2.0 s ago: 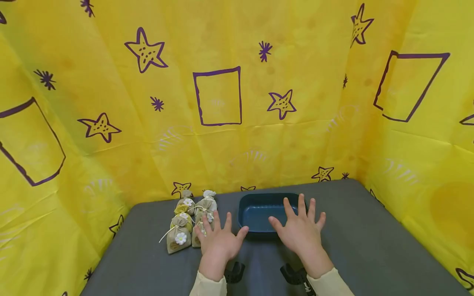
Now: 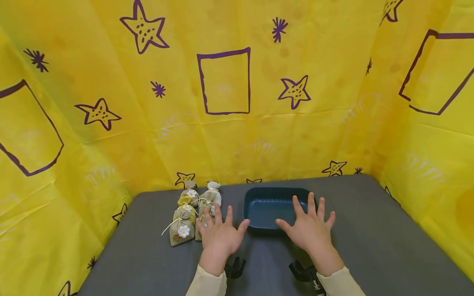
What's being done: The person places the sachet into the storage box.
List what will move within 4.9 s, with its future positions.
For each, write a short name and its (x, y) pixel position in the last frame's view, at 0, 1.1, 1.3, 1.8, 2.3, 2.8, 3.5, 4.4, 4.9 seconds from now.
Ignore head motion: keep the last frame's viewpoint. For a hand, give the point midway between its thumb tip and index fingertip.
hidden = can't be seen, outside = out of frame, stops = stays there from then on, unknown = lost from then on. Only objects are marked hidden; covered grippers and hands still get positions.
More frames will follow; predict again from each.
beige burlap sachet with white flower: (181, 232) (181, 232) (181, 232) (181, 232) (183, 232) (182, 232) (180, 230) (185, 206) (222, 194)
left hand: (236, 215) (222, 207) (200, 206) (173, 217) (176, 226) (179, 231) (173, 228) (180, 202) (216, 190)
right hand: (284, 210) (303, 202) (304, 206) (305, 213) (309, 214) stops

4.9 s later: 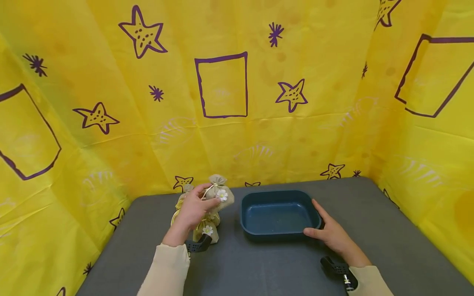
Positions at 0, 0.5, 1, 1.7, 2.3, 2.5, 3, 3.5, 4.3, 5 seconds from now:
beige burlap sachet with white flower: (220, 197) (264, 193) (288, 203) (295, 206) stops
left hand: (214, 193) (260, 191) (285, 200) (289, 205) (287, 202) (283, 201) (264, 206) (225, 217) (193, 221) (195, 227)

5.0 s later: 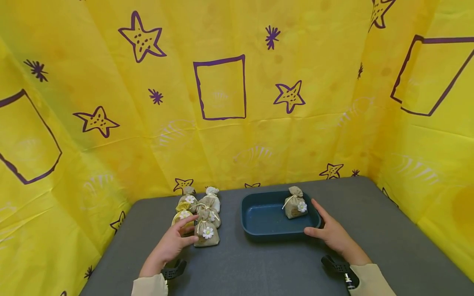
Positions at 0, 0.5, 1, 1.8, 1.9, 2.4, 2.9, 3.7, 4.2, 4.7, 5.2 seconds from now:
beige burlap sachet with white flower: (207, 234) (207, 234) (208, 235) (212, 238) (212, 238) (214, 237) (217, 231) (245, 211) (267, 206) (274, 209) (274, 208)
left hand: (195, 228) (196, 230) (198, 234) (203, 241) (203, 241) (206, 239) (208, 232) (239, 211) (261, 207) (269, 209) (269, 208)

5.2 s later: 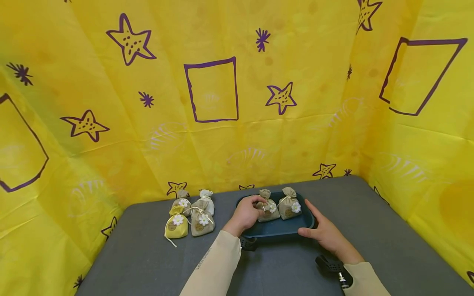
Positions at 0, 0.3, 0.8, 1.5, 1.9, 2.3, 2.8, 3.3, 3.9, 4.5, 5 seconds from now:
left hand: (263, 209) (260, 205) (257, 207) (221, 215) (197, 216) (168, 215) (164, 220) (170, 222) (174, 228) stops

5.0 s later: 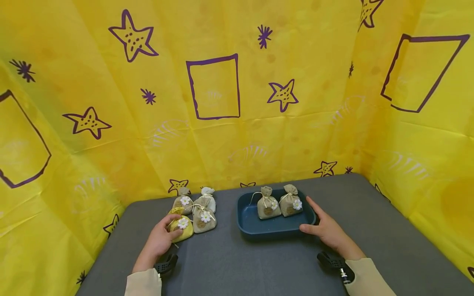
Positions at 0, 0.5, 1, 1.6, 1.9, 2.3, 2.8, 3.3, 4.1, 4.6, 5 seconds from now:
yellow sachet with white flower: (181, 228) (182, 228) (179, 229) (175, 224) (174, 217) (182, 213) (204, 213) (234, 205) (251, 208) stops
left hand: (177, 227) (177, 228) (174, 227) (170, 222) (168, 215) (177, 211) (199, 212) (230, 204) (250, 208) stops

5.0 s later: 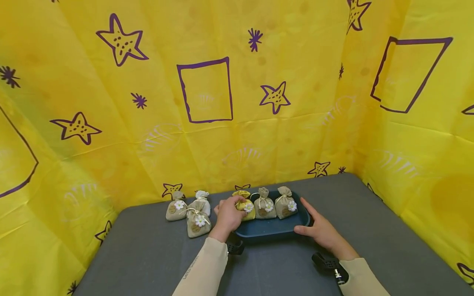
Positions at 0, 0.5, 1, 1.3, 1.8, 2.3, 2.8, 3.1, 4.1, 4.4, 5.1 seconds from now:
beige burlap sachet with white flower: (199, 224) (199, 224) (199, 224) (199, 224) (199, 224) (199, 224) (199, 224) (198, 228) (205, 234) stops
left hand: (244, 209) (244, 207) (241, 209) (238, 211) (215, 211) (180, 211) (186, 219) (192, 221) (201, 228) stops

